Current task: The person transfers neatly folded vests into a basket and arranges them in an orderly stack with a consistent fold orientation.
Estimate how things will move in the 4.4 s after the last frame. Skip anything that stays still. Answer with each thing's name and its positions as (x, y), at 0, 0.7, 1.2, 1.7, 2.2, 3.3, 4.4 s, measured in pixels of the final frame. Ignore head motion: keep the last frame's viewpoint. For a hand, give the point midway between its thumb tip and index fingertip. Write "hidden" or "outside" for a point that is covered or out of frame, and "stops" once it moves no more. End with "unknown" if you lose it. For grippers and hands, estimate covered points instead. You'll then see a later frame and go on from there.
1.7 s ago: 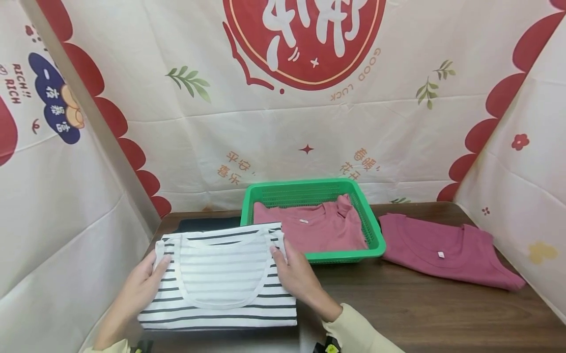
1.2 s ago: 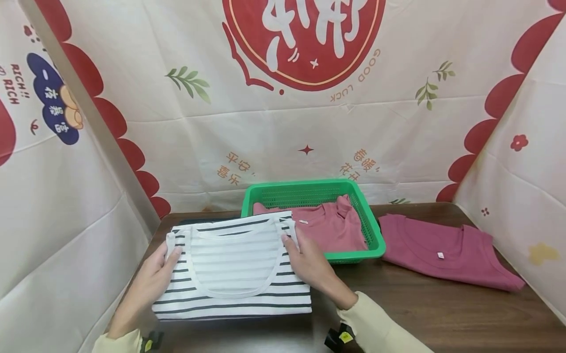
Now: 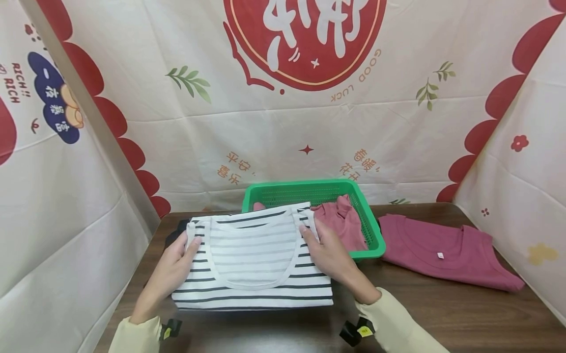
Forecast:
black-and-white striped vest: (253, 257) (264, 253) (282, 242) (292, 237) (298, 235) (306, 225) (306, 219)
left hand: (209, 233) (225, 228) (242, 216) (255, 213) (262, 213) (270, 205) (271, 202)
right hand: (307, 220) (318, 216) (335, 204) (341, 201) (343, 202) (349, 190) (349, 186)

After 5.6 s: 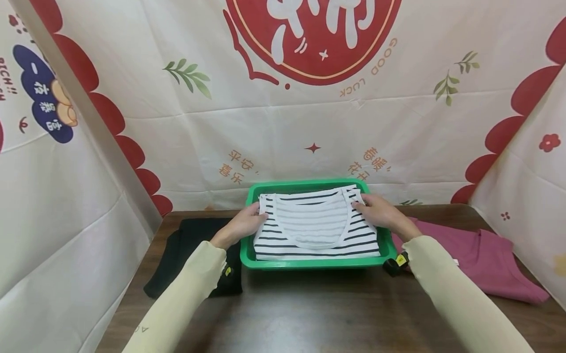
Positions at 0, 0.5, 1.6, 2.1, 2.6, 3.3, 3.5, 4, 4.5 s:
left hand: (276, 208) (277, 209) (279, 210) (279, 216) (279, 219) (279, 231) (276, 240) (279, 239) (280, 232)
right hand: (360, 202) (360, 204) (360, 209) (360, 216) (362, 218) (361, 219) (362, 224) (366, 234) (367, 236)

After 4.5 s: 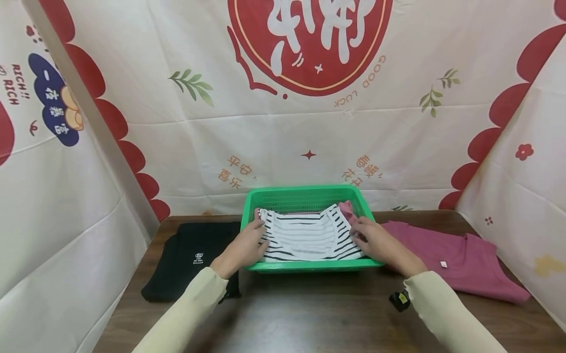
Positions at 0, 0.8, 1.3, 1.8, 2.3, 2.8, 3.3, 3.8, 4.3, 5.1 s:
left hand: (277, 234) (278, 235) (282, 234) (324, 257) (367, 284) (396, 294) (404, 287) (409, 279) (409, 261) (407, 257)
right hand: (360, 238) (362, 234) (363, 233) (363, 233) (366, 229) (379, 225) (415, 231) (440, 242) (464, 250) (488, 260)

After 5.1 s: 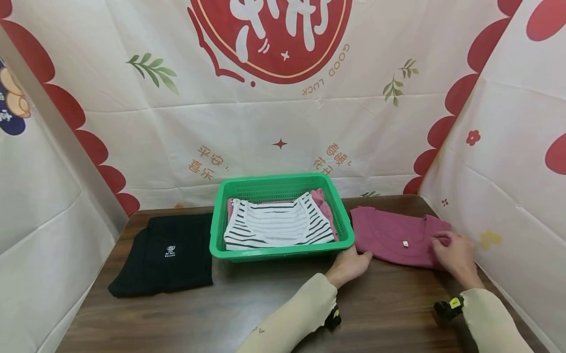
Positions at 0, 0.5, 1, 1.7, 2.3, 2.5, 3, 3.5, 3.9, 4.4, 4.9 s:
dark pink folded vest: (405, 238) (404, 237) (403, 237) (405, 244) (405, 249) (406, 249) (405, 254) (402, 259) (401, 264) (400, 268) (402, 269)
left hand: (373, 239) (372, 239) (373, 243) (375, 248) (378, 246) (375, 242) (377, 256) (377, 256) (376, 259) (377, 258) (384, 258)
right hand: (443, 238) (449, 238) (454, 240) (456, 244) (454, 248) (453, 248) (447, 254) (438, 251) (435, 250) (434, 252) (435, 255)

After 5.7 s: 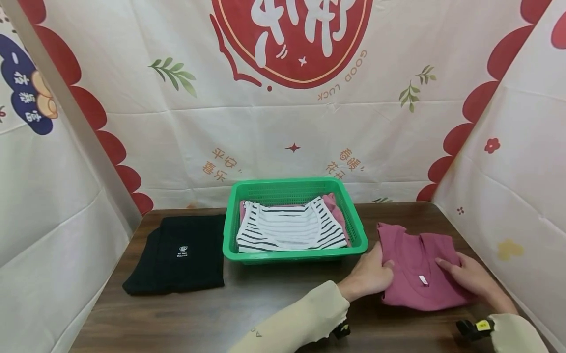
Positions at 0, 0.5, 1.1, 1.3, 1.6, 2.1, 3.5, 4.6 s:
dark pink folded vest: (420, 268) (411, 259) (395, 249) (389, 246) (382, 243) (364, 235) (321, 222) (305, 218)
left hand: (402, 255) (390, 244) (373, 236) (366, 233) (357, 229) (336, 218) (290, 210) (272, 210)
right hand: (451, 257) (441, 250) (428, 240) (424, 237) (417, 233) (405, 224) (365, 206) (350, 203)

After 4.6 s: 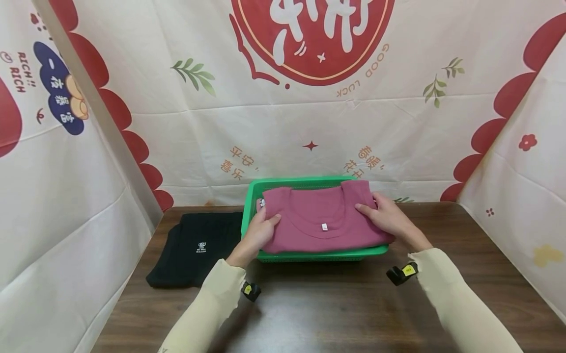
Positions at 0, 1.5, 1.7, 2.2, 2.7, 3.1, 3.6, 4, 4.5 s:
dark pink folded vest: (322, 218) (312, 212) (312, 213) (312, 214) (311, 216) stops
left hand: (289, 209) (281, 207) (281, 208) (282, 208) (282, 209) (282, 212) (279, 214) stops
right hand: (369, 203) (357, 198) (357, 203) (358, 205) (356, 204) (358, 207) (359, 207) (356, 208) (354, 205)

